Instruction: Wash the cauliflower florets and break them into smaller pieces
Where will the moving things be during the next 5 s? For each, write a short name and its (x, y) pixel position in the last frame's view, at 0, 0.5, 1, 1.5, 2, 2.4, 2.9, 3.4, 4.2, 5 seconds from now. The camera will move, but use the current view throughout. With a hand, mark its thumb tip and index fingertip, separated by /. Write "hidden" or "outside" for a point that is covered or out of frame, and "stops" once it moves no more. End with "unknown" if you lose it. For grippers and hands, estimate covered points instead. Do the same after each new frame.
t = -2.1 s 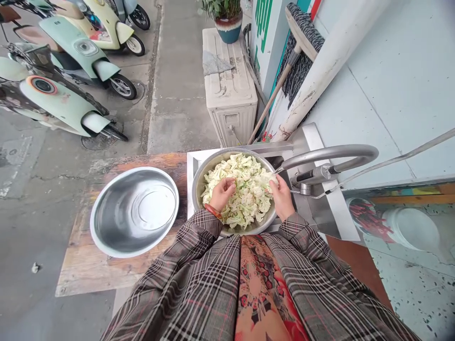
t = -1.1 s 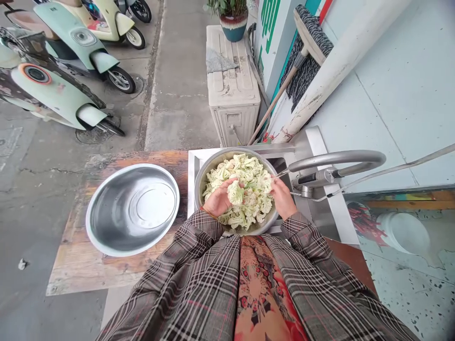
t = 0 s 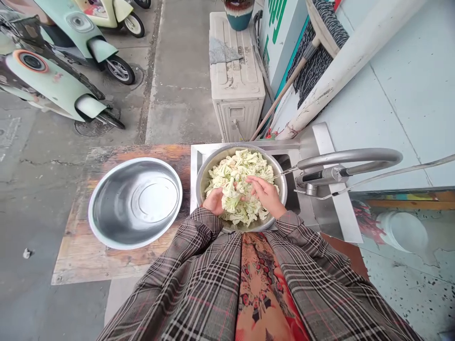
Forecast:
handful of pale cauliflower florets: (231, 200) (229, 197) (235, 198) (206, 191) (147, 193) stops
left hand: (224, 188)/(238, 183) (222, 187)/(236, 185) (227, 188)/(240, 183) (196, 184)/(208, 171) (206, 184)/(199, 169) (203, 186)/(203, 170) (204, 190)/(203, 173) (220, 195)/(223, 180) (221, 186)/(219, 178) (258, 176)/(260, 178)
right hand: (253, 185)/(247, 178) (269, 182)/(267, 181) (254, 188)/(252, 180) (254, 198)/(250, 188) (258, 192)/(257, 189) (274, 178)/(274, 179) (263, 182)/(264, 180) (230, 178)/(227, 170) (266, 197)/(262, 190) (268, 183)/(266, 183)

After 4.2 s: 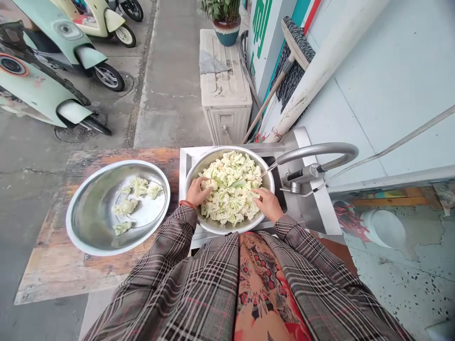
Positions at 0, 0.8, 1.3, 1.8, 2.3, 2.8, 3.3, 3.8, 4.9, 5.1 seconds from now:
handful of pale cauliflower florets: hidden (250, 184) (252, 178) (170, 168) (144, 203) stops
handful of pale cauliflower florets: hidden hidden hidden hidden hidden (261, 182) (235, 190) (236, 192) stops
left hand: (211, 188)/(209, 181) (246, 176)/(248, 178) (261, 187)/(254, 171) (179, 175)/(164, 163) (203, 175)/(196, 165) (249, 179)/(248, 171) (237, 182)/(238, 179) (238, 181)/(241, 180) (237, 185)/(245, 181) (235, 186)/(242, 183)
right hand: (255, 197)/(251, 190) (256, 182)/(254, 182) (261, 179)/(257, 175) (259, 196)/(253, 195) (249, 181)/(248, 172) (263, 176)/(259, 174) (259, 179)/(258, 170) (258, 184)/(258, 181) (254, 185)/(254, 182) (248, 190)/(248, 190)

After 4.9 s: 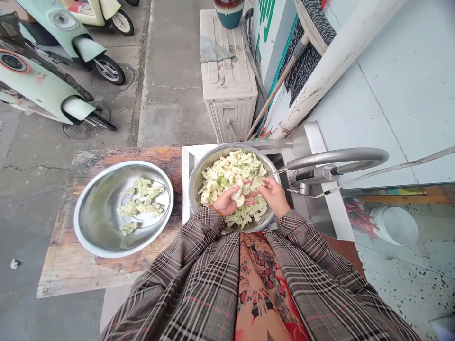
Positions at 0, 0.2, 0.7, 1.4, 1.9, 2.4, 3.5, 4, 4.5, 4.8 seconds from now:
handful of pale cauliflower florets: (239, 197) (239, 196) (234, 193) (232, 195) (228, 196) (235, 198) (151, 192) stops
left hand: (241, 187)/(249, 182) (239, 188)/(247, 184) (231, 188)/(239, 184) (229, 189)/(239, 184) (225, 191)/(235, 182) (234, 195)/(241, 182) (185, 184)/(173, 168) (212, 187)/(211, 175) (228, 185)/(232, 177) (221, 182)/(225, 175)
right hand: (259, 186)/(259, 182) (253, 192)/(253, 191) (260, 179)/(257, 172) (261, 177)/(261, 171) (247, 177)/(245, 169) (265, 184)/(265, 181) (256, 190)/(258, 186) (272, 177)/(268, 179) (258, 171)/(255, 160) (252, 174)/(252, 170)

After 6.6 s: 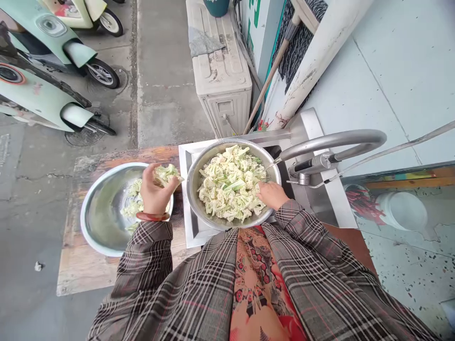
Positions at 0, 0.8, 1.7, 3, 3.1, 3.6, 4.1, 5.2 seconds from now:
handful of pale cauliflower florets: (166, 174) (153, 195) (153, 195) hidden hidden hidden hidden hidden
handful of pale cauliflower florets: hidden (269, 180) (243, 184) (159, 189) (153, 189) stops
left hand: (177, 179)/(162, 166) (254, 183)/(255, 183) (249, 178)/(246, 171) unknown
right hand: (257, 194)/(258, 189) (272, 175)/(270, 173) (251, 189)/(248, 171) (261, 192)/(257, 183) (259, 192)/(256, 182) (255, 183)/(255, 176) (267, 175)/(267, 173) (249, 182)/(241, 171)

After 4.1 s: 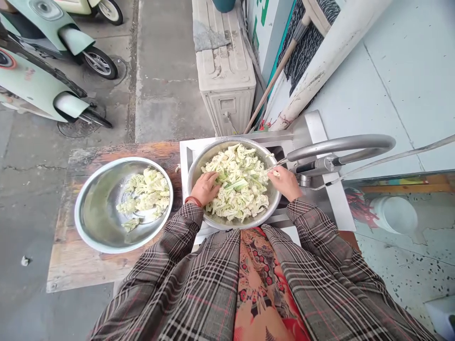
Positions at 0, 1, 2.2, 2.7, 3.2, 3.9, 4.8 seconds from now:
handful of pale cauliflower florets: hidden (243, 180) (226, 180) (232, 178) (245, 182) (242, 177) (151, 188)
left hand: (218, 186)/(221, 177) (252, 186)/(246, 169) (230, 179)/(230, 175) (239, 180)/(239, 171) (242, 176)/(238, 176) (237, 175)/(236, 178) (163, 192)/(155, 182)
right hand: (269, 176)/(269, 173) (253, 181)/(244, 171) (255, 179)/(256, 169) (263, 178)/(260, 175) (262, 174)/(253, 171) (264, 172)/(259, 163) (262, 182)/(260, 174)

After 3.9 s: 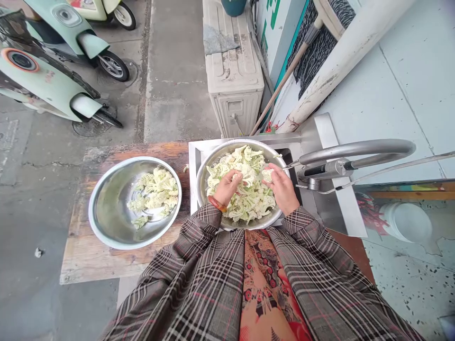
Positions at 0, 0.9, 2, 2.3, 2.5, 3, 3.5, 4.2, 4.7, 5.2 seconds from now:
handful of pale cauliflower florets: (250, 177) (161, 186) stops
handful of pale cauliflower florets: hidden hidden hidden hidden hidden (223, 181) (244, 183) (257, 176) (268, 182) (270, 179)
left hand: (245, 176)/(244, 179) (173, 190)/(165, 181) (214, 179)/(216, 170) (237, 179)/(238, 178) (245, 180)/(244, 178) (229, 177)/(229, 172) (249, 192)/(249, 177) (262, 179)/(261, 169) (263, 173)/(262, 176) (261, 170)/(259, 173)
right hand: (273, 173)/(267, 164) (269, 183)/(267, 175) (264, 176)/(262, 175) (261, 182)/(257, 181) (250, 188)/(248, 178) (271, 179)/(270, 171) (252, 182)/(251, 185) (268, 174)/(261, 169) (266, 182)/(270, 174) (265, 180)/(270, 172)

